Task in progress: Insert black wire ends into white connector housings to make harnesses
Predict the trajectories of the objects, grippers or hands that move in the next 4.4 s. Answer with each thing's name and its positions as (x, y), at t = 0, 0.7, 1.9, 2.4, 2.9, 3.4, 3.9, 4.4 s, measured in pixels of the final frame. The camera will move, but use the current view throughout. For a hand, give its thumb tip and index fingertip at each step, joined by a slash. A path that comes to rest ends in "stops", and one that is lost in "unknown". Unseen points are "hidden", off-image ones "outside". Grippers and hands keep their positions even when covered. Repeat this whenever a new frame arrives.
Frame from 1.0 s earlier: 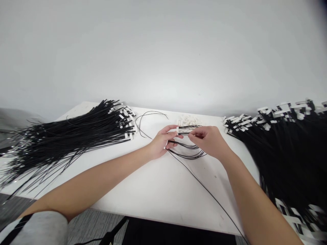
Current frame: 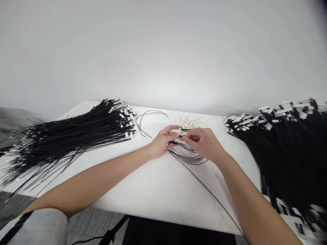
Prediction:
black wire harness with white connectors: (188, 150) (192, 136) (191, 144) (190, 145) (190, 145) (189, 145) (189, 145) (187, 152)
right hand: (186, 137)/(189, 145) (183, 159)/(180, 165) (239, 104)/(234, 106) (195, 136)/(196, 142) (196, 136)/(197, 142) (194, 138)/(196, 144) (195, 134)/(193, 140) (188, 137)/(190, 143)

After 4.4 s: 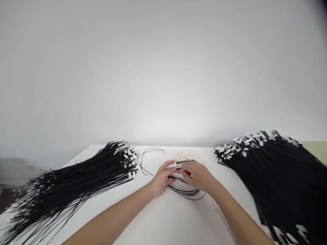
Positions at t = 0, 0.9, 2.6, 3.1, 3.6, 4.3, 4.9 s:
black wire harness with white connectors: (186, 186) (187, 183) (294, 113) (301, 171) hidden hidden hidden
right hand: (185, 170)/(187, 176) (190, 167)/(189, 168) (277, 117)/(253, 139) (290, 174)/(302, 173) (292, 176)/(285, 161) (228, 164)/(230, 157) (176, 160)/(173, 156)

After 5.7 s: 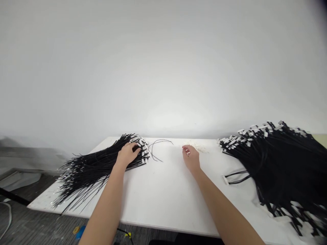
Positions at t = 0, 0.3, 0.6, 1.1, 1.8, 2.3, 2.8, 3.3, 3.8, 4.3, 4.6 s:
black wire bundle with loose ends: hidden hidden hidden (136, 105) (182, 183) (179, 185) (170, 185) (169, 186) (173, 185) stops
small white connector housing: hidden hidden hidden hidden hidden (192, 153) (187, 147) (182, 150) (175, 148) stops
left hand: (139, 148)/(138, 144) (138, 158)/(139, 151) (132, 140)/(133, 138) (138, 84)/(136, 87) (183, 153)/(175, 151) (181, 155)/(182, 151) (181, 157)/(183, 160) (182, 148)/(182, 155) (176, 143)/(176, 148) stops
right hand: (185, 150)/(183, 148) (183, 150)/(180, 149) (184, 149)/(182, 148) (196, 144)/(193, 141) (195, 151)/(191, 149) (194, 156)/(193, 156) (189, 148)/(187, 147) (184, 151)/(183, 149) (173, 158)/(173, 162) (176, 156)/(178, 159) (189, 143)/(186, 143)

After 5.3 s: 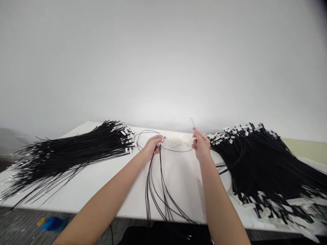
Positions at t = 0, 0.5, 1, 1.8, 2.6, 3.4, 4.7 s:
left hand: (163, 137)/(165, 138) (164, 136)/(165, 137) (164, 135)/(165, 138) (168, 142)/(167, 144) (164, 138)/(164, 141) stops
right hand: (195, 131)/(193, 129) (179, 137)/(177, 138) (179, 138)/(176, 139) (174, 142)/(172, 143) (162, 150)/(159, 152) (164, 149)/(162, 149) (180, 136)/(179, 135)

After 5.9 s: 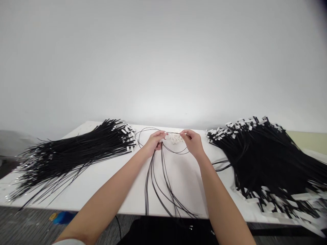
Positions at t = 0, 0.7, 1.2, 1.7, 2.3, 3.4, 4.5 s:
small white connector housing: (166, 135) (165, 137) (165, 137) (166, 137) (165, 139) (170, 139) (170, 140)
right hand: (182, 133)/(182, 136) (177, 137)/(179, 136) (177, 137)/(177, 137) (178, 136)/(178, 136) (176, 138)/(176, 137) stops

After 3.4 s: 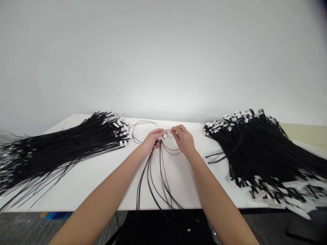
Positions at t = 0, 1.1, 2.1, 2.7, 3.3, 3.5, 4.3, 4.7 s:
black wire bundle with loose ends: (156, 170) (157, 170) (157, 170) (158, 166) (160, 167) (159, 169) (161, 167) (160, 162)
small white connector housing: (165, 133) (166, 134) (167, 134) (159, 131) stops
left hand: (165, 132)/(166, 134) (166, 132)/(166, 135) (166, 132)/(166, 136) (159, 128)/(160, 130) (157, 128)/(158, 129) (157, 128)/(158, 129) (156, 127)/(158, 129) (159, 127)/(160, 130)
right hand: (173, 132)/(171, 132) (171, 132)/(170, 131) (171, 132)/(169, 132) (168, 137)/(166, 136) (162, 139)/(161, 145) (158, 144)/(157, 145) (169, 130)/(167, 133) (194, 118)/(190, 118)

